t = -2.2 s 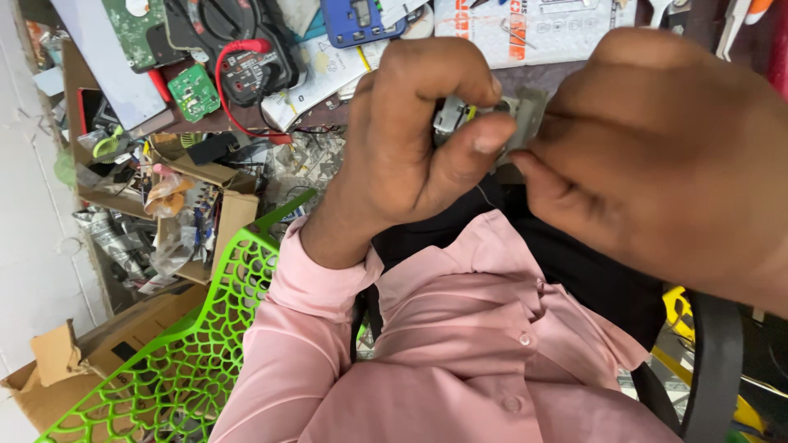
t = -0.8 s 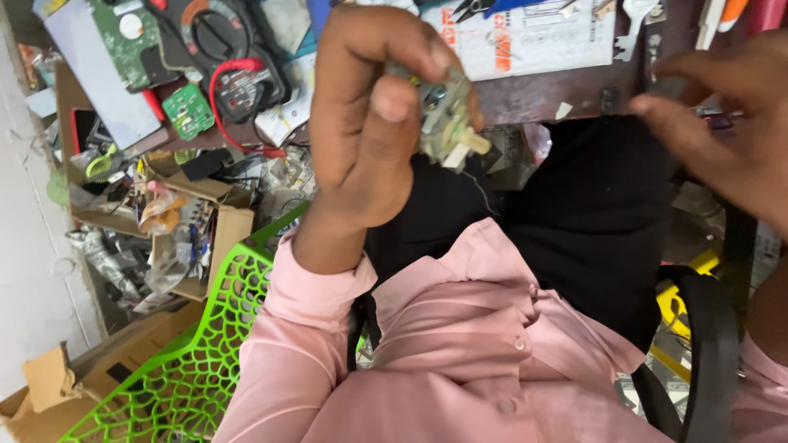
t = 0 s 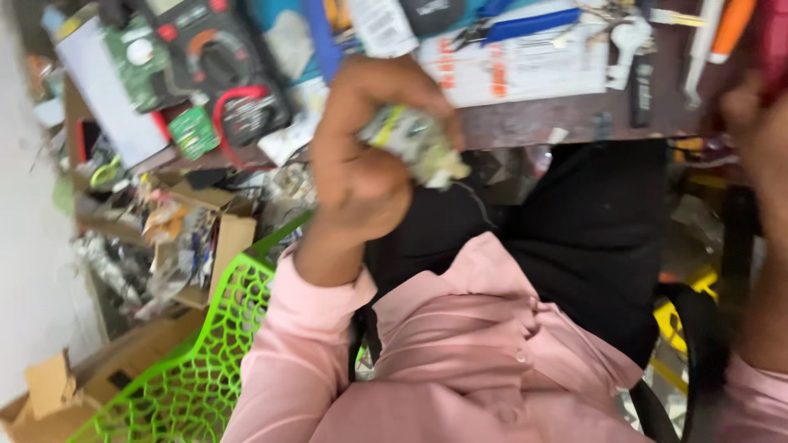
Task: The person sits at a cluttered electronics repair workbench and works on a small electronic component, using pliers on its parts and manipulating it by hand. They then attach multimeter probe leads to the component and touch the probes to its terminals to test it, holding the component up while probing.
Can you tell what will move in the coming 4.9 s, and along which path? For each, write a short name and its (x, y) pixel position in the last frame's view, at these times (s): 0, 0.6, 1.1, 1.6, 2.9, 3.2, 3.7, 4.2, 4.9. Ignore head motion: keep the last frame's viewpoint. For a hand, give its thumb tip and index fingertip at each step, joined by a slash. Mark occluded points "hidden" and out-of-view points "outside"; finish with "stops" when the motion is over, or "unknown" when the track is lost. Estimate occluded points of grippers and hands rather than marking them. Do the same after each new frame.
small metal component with yellow band: (412, 141) (420, 103) (457, 132) (467, 149) (465, 149) (460, 147) (457, 131) (454, 134) (438, 146)
red-handled pliers: (704, 156) (692, 186) (624, 234) (623, 245) (597, 256) (593, 251) (598, 248) (583, 256) (572, 264)
left hand: (385, 182)/(430, 98) (411, 146)/(458, 67) (486, 166)/(473, 117) (494, 186)/(480, 136) (461, 129)/(465, 127) (451, 118)/(461, 120) (481, 132)/(456, 96) (469, 135)/(464, 103) (466, 141)/(444, 110)

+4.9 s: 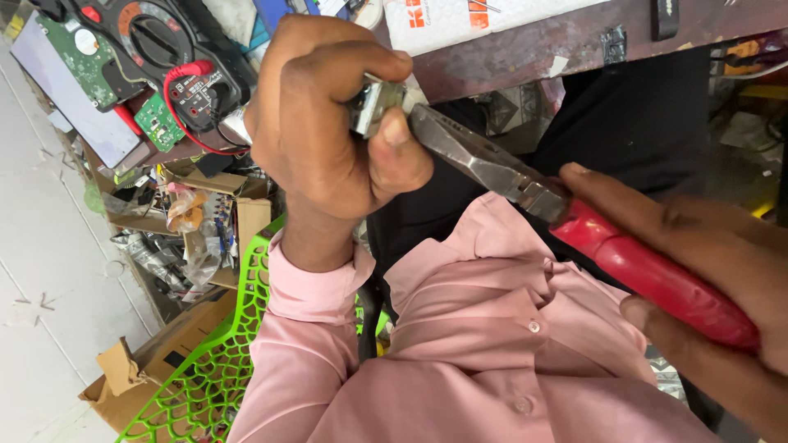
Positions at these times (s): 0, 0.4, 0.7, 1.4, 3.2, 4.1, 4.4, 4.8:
small metal component with yellow band: (376, 105) (378, 109) (382, 110) outside outside (328, 16) (329, 34) (322, 12)
red-handled pliers: (579, 224) (569, 223) (571, 223) (734, 139) outside outside stops
left hand: (405, 93)/(379, 55) (404, 96)/(378, 58) (412, 107)/(388, 56) (317, 7)/outside outside (228, 16)/outside (254, 22)/outside outside
right hand: (617, 306)/(587, 212) (609, 301)/(586, 211) (609, 303)/(589, 216) (726, 210)/(679, 176) outside (371, 103)/(404, 25) (357, 127)/(370, 63) (369, 102)/(388, 31)

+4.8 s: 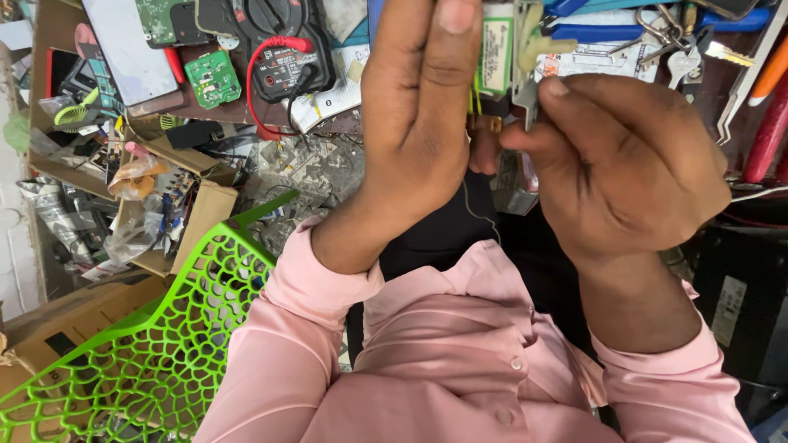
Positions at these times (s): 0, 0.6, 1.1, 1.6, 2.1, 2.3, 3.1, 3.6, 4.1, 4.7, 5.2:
small metal component with yellow band: (505, 52) (484, 46) (505, 75) (526, 116) (537, 122) (543, 121) (615, 92) (637, 81) (637, 89) (593, 103) (581, 100)
left hand: (452, 14)/(490, 9) (436, 11)/(469, 4) (533, 112)/(502, 33) (551, 149)/(537, 73) (567, 157)/(549, 81) (574, 151)/(551, 78) (551, 156)/(562, 63) (560, 167)/(573, 62) (563, 170)/(576, 41) (545, 165)/(563, 34) (545, 163)/(564, 32)
right hand: (502, 131)/(551, 84) (504, 103)/(517, 91) (544, 115)/(566, 86) (584, 125)/(612, 90) (587, 142)/(616, 129) (588, 141)/(617, 135) (684, 73)/(659, 125) (676, 89)/(670, 50) (702, 102)/(672, 129) (625, 134)/(635, 129) (633, 120)/(646, 108)

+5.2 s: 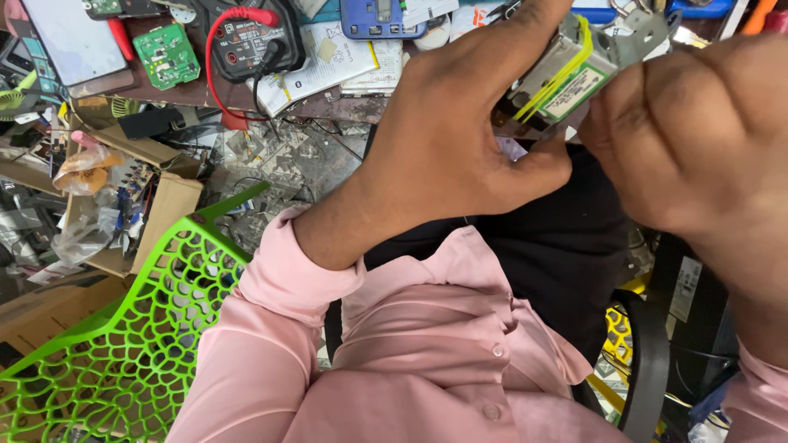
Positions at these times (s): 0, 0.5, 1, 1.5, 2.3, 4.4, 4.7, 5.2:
small metal component with yellow band: (566, 76) (557, 65) (537, 47) (532, 39) (564, 35) hidden outside outside
grey multimeter probe with black lead: hidden hidden hidden hidden hidden hidden (324, 163) (360, 186)
left hand: (530, 144)/outside (526, 132)/outside (522, 113)/outside (539, 96)/outside (536, 72)/outside unknown
right hand: (616, 98)/(630, 85) (590, 101)/(606, 78) (572, 79)/(594, 46) (572, 100)/(609, 72) (604, 59)/(619, 60) (348, 213)/(353, 202) (297, 177)/(309, 102) (357, 221)/(348, 218)

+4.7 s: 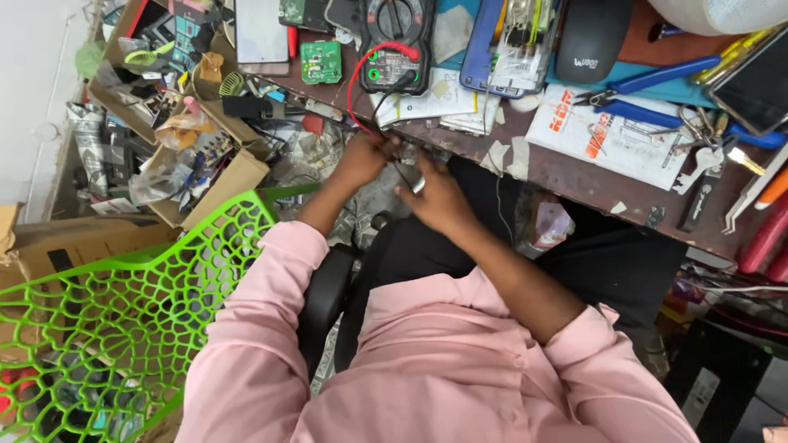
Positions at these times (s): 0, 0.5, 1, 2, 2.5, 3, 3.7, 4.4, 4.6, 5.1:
small metal component with yellow band: (523, 25) (523, 25) (523, 25) (523, 25) (523, 25) hidden hidden (592, 148) (590, 152) (580, 166)
grey multimeter probe with red lead: hidden (447, 191) (433, 267) (708, 356) (655, 334) (549, 283) (582, 291) (587, 291) (586, 278) (526, 330)
grey multimeter probe with black lead: (401, 175) (437, 196) (466, 252) hidden hidden (652, 319) hidden hidden hidden (618, 264)
left hand: (418, 127)/(407, 136) (426, 266)/(428, 207) (52, 324)/(110, 342) outside unknown
right hand: (380, 179)/(406, 125) (430, 220)/(420, 217) (461, 267)/(459, 253) (672, 323)/(683, 306) (635, 311)/(628, 294) (544, 293)/(542, 272) (581, 291)/(575, 274) (592, 287)/(582, 266) (594, 275)/(582, 252) (544, 303)/(531, 285)

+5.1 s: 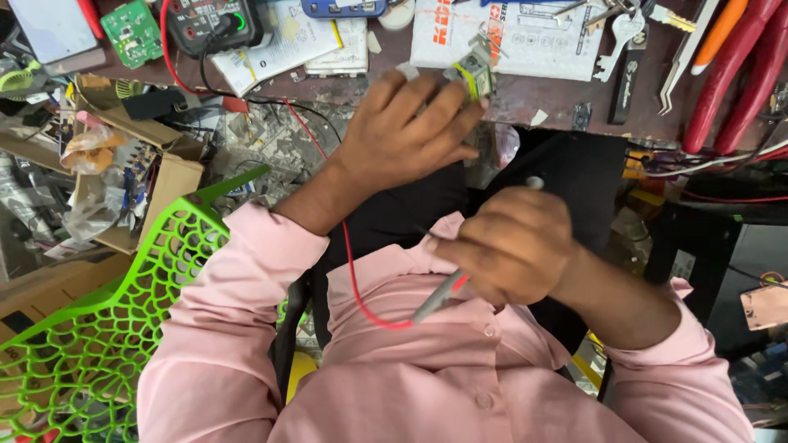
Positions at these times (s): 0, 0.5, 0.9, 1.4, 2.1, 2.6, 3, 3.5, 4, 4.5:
small metal component with yellow band: (475, 74) (469, 80) (469, 80) (474, 65) (440, 67) (434, 53) (434, 56) stops
grey multimeter probe with red lead: (446, 292) (432, 390) (525, 361) (524, 66) (478, 16) (479, 13) (479, 14) stops
grey multimeter probe with black lead: (532, 187) (473, 226) (402, 210) (341, 203) (371, 161) (371, 156) (362, 118) (373, 122) stops
left hand: (470, 151)/(481, 104) (476, 229)/(492, 203) (426, 162)/(411, 156) (406, 143)/(395, 137) (438, 143)/(414, 109) (436, 143)/(411, 108) (433, 124)/(409, 94) (440, 121)/(415, 93) (441, 120)/(419, 98) (442, 119)/(418, 99)
right hand: (463, 254)/(440, 239) (415, 332)/(393, 341) (517, 296)/(520, 284) (479, 85)/(501, 47) (430, 33)/(461, 35) (429, 26)/(458, 29) (430, 32)/(455, 26) (427, 30)/(450, 18) stops

